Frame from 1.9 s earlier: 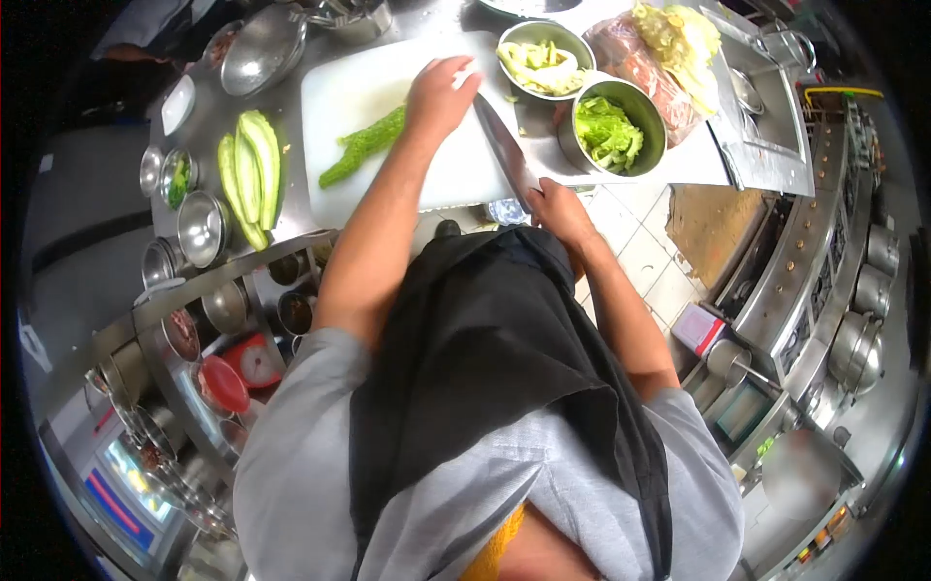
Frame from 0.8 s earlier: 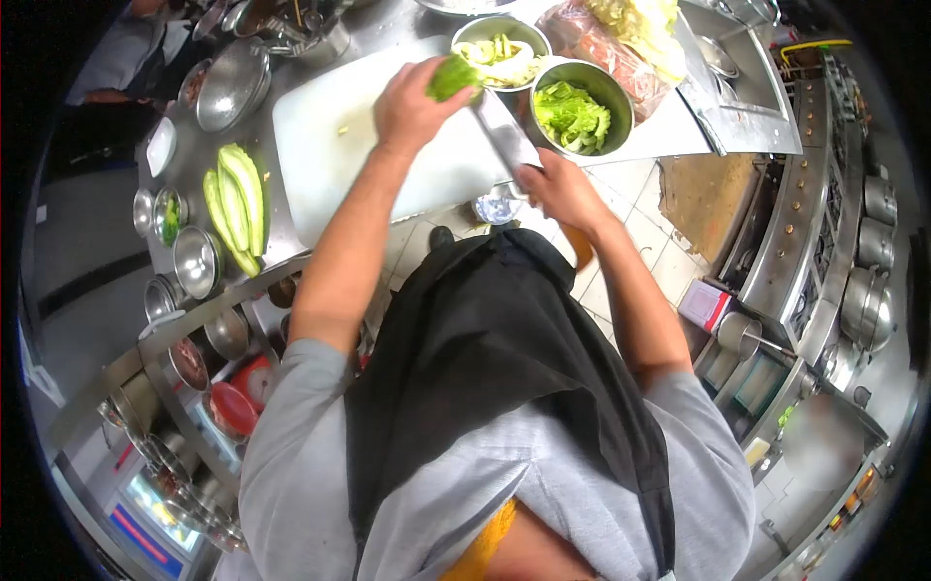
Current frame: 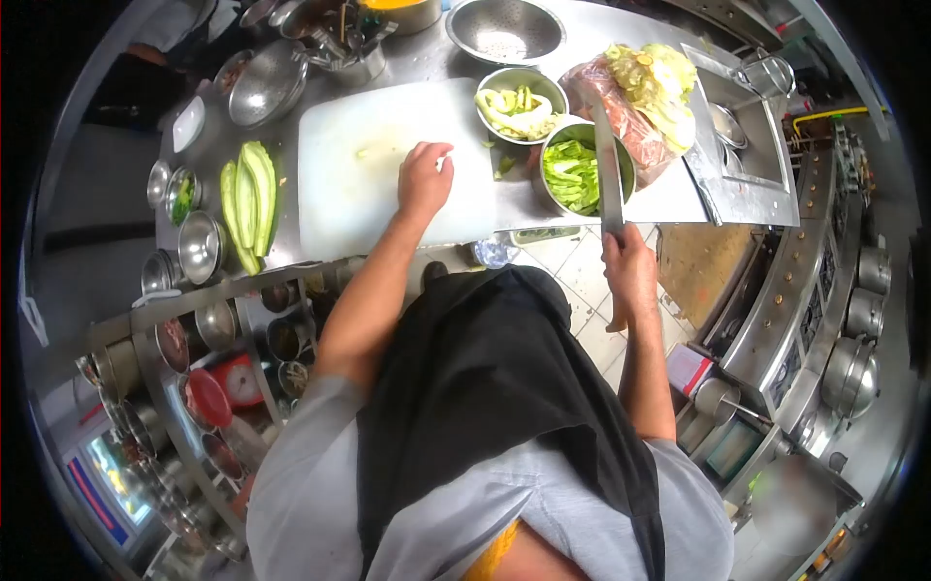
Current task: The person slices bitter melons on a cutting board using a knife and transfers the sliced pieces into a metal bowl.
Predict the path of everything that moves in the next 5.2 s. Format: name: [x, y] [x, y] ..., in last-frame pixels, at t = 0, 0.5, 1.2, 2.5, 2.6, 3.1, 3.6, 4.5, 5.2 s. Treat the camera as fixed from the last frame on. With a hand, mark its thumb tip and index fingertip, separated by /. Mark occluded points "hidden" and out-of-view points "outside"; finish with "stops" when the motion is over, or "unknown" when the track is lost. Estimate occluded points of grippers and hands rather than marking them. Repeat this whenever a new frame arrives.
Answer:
chef's knife with orange handle: [611, 196] [614, 206] [532, 183] [432, 154] stops
left hand: [445, 155]/[448, 146] [483, 131]/[491, 120] [447, 222]/[446, 216] [370, 301]/[372, 298] [362, 306]/[363, 303] [336, 335]/[337, 332] [338, 351]/[339, 348] [341, 344]/[342, 341] [305, 339]/[305, 333]
right hand: [607, 235]/[615, 238] [611, 242]/[617, 249] [546, 225]/[550, 188] [512, 297]/[520, 282] [518, 311]/[530, 299] [522, 308]/[536, 307] [521, 299]/[537, 292] [525, 308]/[543, 302] [524, 305]/[534, 300]

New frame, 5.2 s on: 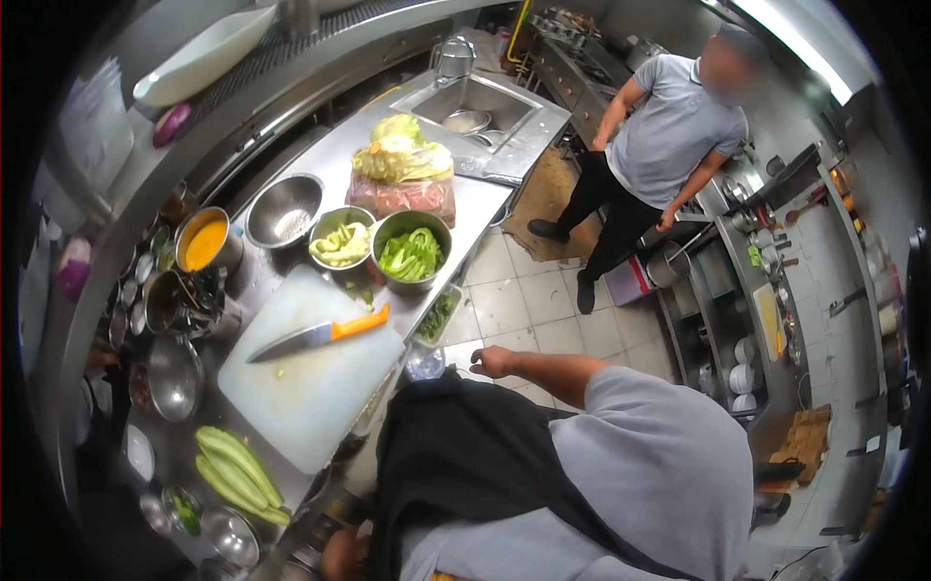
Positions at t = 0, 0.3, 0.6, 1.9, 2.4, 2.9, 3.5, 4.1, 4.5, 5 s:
cigarette pack: hidden [326, 419] [369, 352] [377, 365] [386, 374] [363, 388] [361, 421] [380, 498] hidden hidden
white cigarette: hidden hidden hidden hidden [410, 333] [540, 270] hidden hidden hidden hidden
left hand: [366, 531]/[363, 529] [321, 431]/[316, 402] [392, 363]/[340, 327] [395, 378]/[358, 342] [399, 385]/[362, 346] [378, 396]/[348, 372] [340, 417]/[328, 409] [385, 497]/[370, 493] [420, 482]/[423, 479] [479, 491]/[479, 484]
right hand: [470, 365]/[474, 357] [399, 352]/[396, 350] [386, 350]/[373, 325] [395, 358]/[393, 346] [424, 300]/[423, 298] [561, 252]/[561, 255] [552, 249]/[553, 249] [473, 357]/[469, 346] [467, 343]/[463, 336] [480, 335]/[475, 326]

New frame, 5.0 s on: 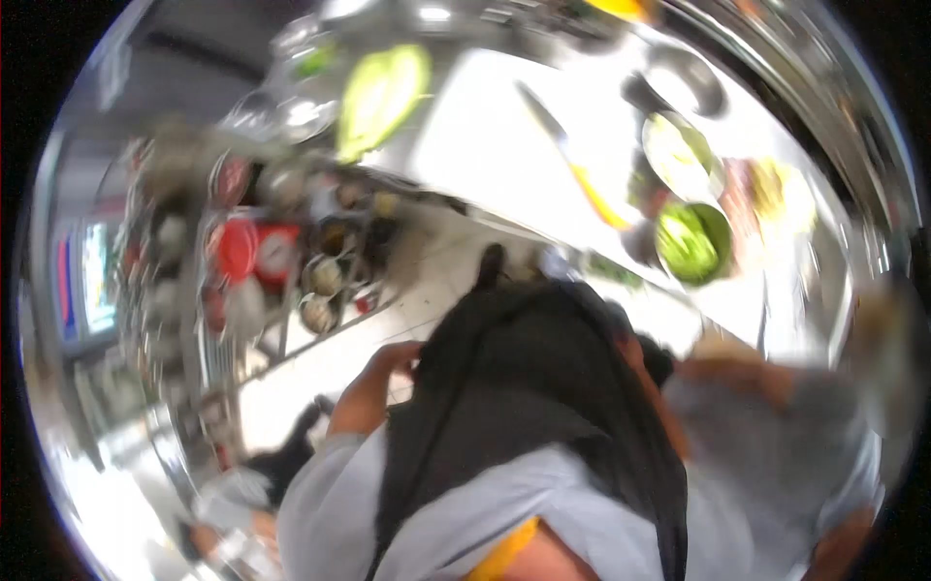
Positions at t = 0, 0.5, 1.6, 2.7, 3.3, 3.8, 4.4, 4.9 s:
chef's knife with orange handle: [570, 157] [570, 157] [570, 157] [555, 177] [593, 212] [560, 177] [510, 168] [529, 191]
curved bitter melon half: [399, 96] [399, 96] [399, 96] [415, 80] [548, 101] [538, 118] stops
left hand: [434, 353]/[442, 349] [451, 369]/[457, 368] [436, 303]/[445, 297] [390, 110]/[384, 104] [490, 96]/[498, 103] [471, 125]/[471, 121] stops
right hand: [606, 329]/[614, 322] [597, 273]/[603, 266] [600, 292]/[601, 277] [568, 214]/[574, 192] [589, 241]/[604, 232] [559, 210]/[569, 211] [516, 184]/[526, 187] [537, 216]/[548, 220]

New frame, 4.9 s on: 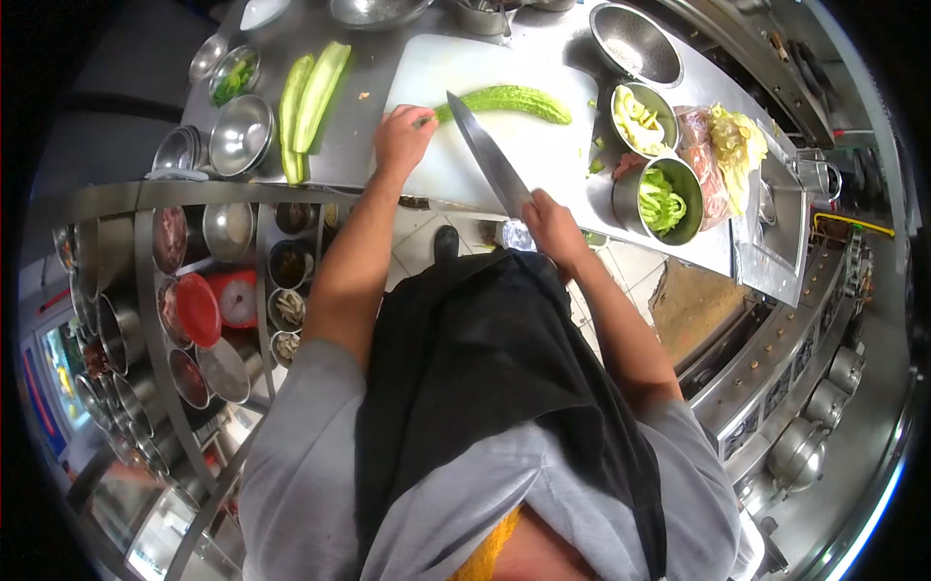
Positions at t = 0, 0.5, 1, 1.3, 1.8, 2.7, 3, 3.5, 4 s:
chef's knife with orange handle: [503, 179] [499, 194] [497, 170] [518, 174] [524, 185] [514, 184] [532, 165] [536, 184] [529, 199]
left hand: [431, 118]/[430, 113] [430, 118]/[429, 112] [438, 119]/[435, 109] [443, 117]/[439, 108] [449, 114]/[446, 103] [461, 110]/[460, 100] [468, 107]/[465, 97] [468, 106]/[465, 95] [473, 103]/[470, 91]
right hand: [521, 205]/[530, 206] [520, 210]/[528, 212] [514, 186]/[522, 189] [536, 197]/[541, 200] [542, 205]/[548, 209] [532, 193]/[536, 197] [550, 188]/[556, 194] [554, 204]/[558, 209] [552, 213]/[555, 223]

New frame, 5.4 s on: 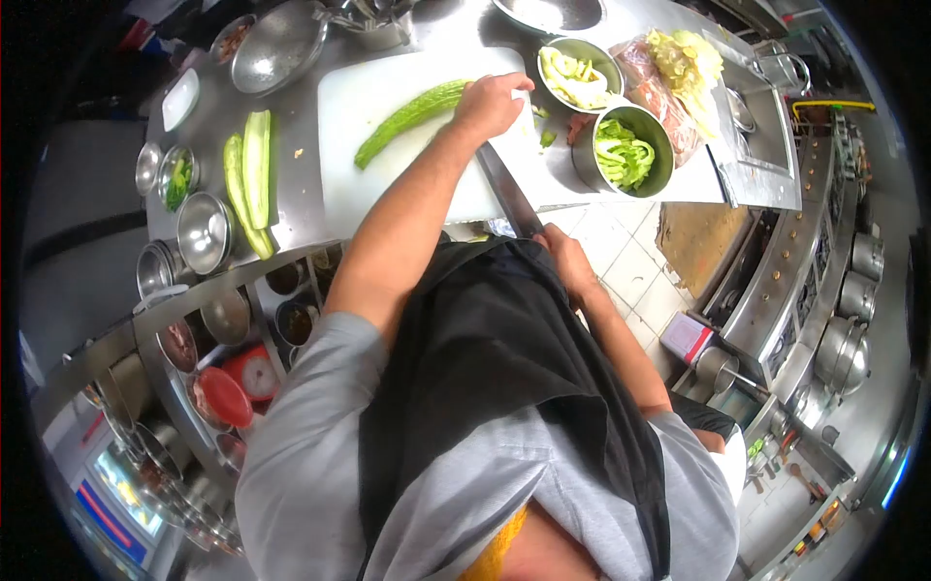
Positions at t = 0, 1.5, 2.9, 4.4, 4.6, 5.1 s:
chef's knife with orange handle: [515, 206] [480, 147] [494, 134] [518, 164] [493, 143] [491, 183]
curved bitter melon half: [419, 109] [425, 104] [440, 98] [443, 103] [433, 109] [430, 108]
left hand: [518, 95]/[518, 84] [427, 111]/[422, 97] [444, 102]/[441, 85] [450, 111]/[446, 90] [442, 113]/[439, 94] [439, 111]/[436, 94]
right hand: [537, 235]/[544, 243] [497, 166]/[503, 176] [506, 149]/[510, 160] [535, 192]/[540, 200] [509, 162]/[515, 170] [504, 188]/[511, 194]

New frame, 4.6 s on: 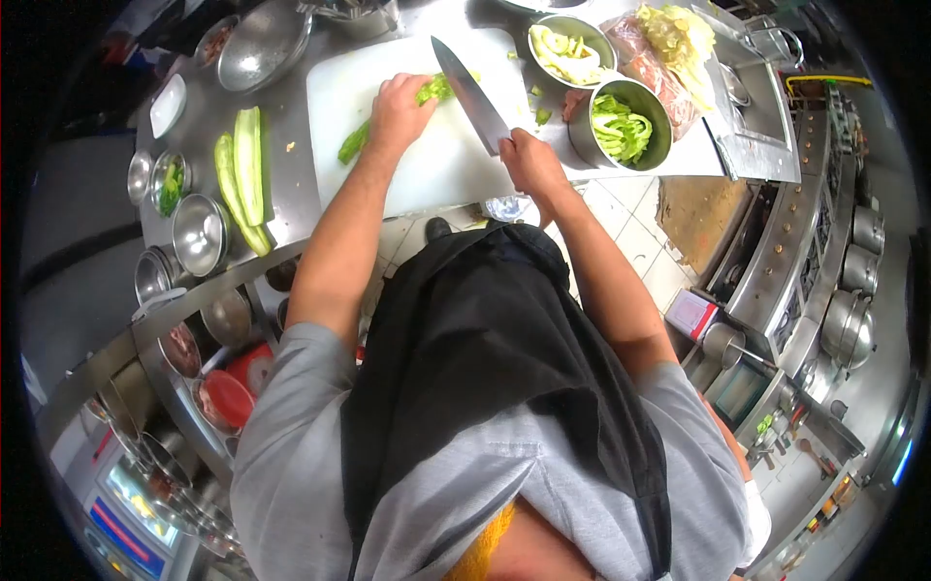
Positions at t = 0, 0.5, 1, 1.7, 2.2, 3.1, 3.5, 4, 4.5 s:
chef's knife with orange handle: [487, 122] [488, 163] [502, 128] [525, 143] [507, 154] [516, 129] [512, 169] [525, 142] [543, 175]
curved bitter melon half: [425, 92] [422, 92] [426, 90] [378, 120] [379, 119] [382, 116] [379, 117] [378, 117] [384, 113]
left hand: [434, 96]/[430, 76] [430, 94]/[426, 77] [439, 94]/[430, 76] [449, 87]/[445, 69] [450, 88]/[446, 72] [464, 90]/[459, 72] [462, 86]/[457, 68] [469, 87]/[465, 68] [468, 76]/[475, 58]
right hand: [505, 140]/[512, 148] [501, 167]/[509, 173] [521, 145]/[527, 153] [543, 165]/[548, 175] [517, 163]/[521, 171] [529, 145]/[529, 157] [528, 186]/[532, 192] [540, 158]/[540, 168] [564, 200]/[571, 204]

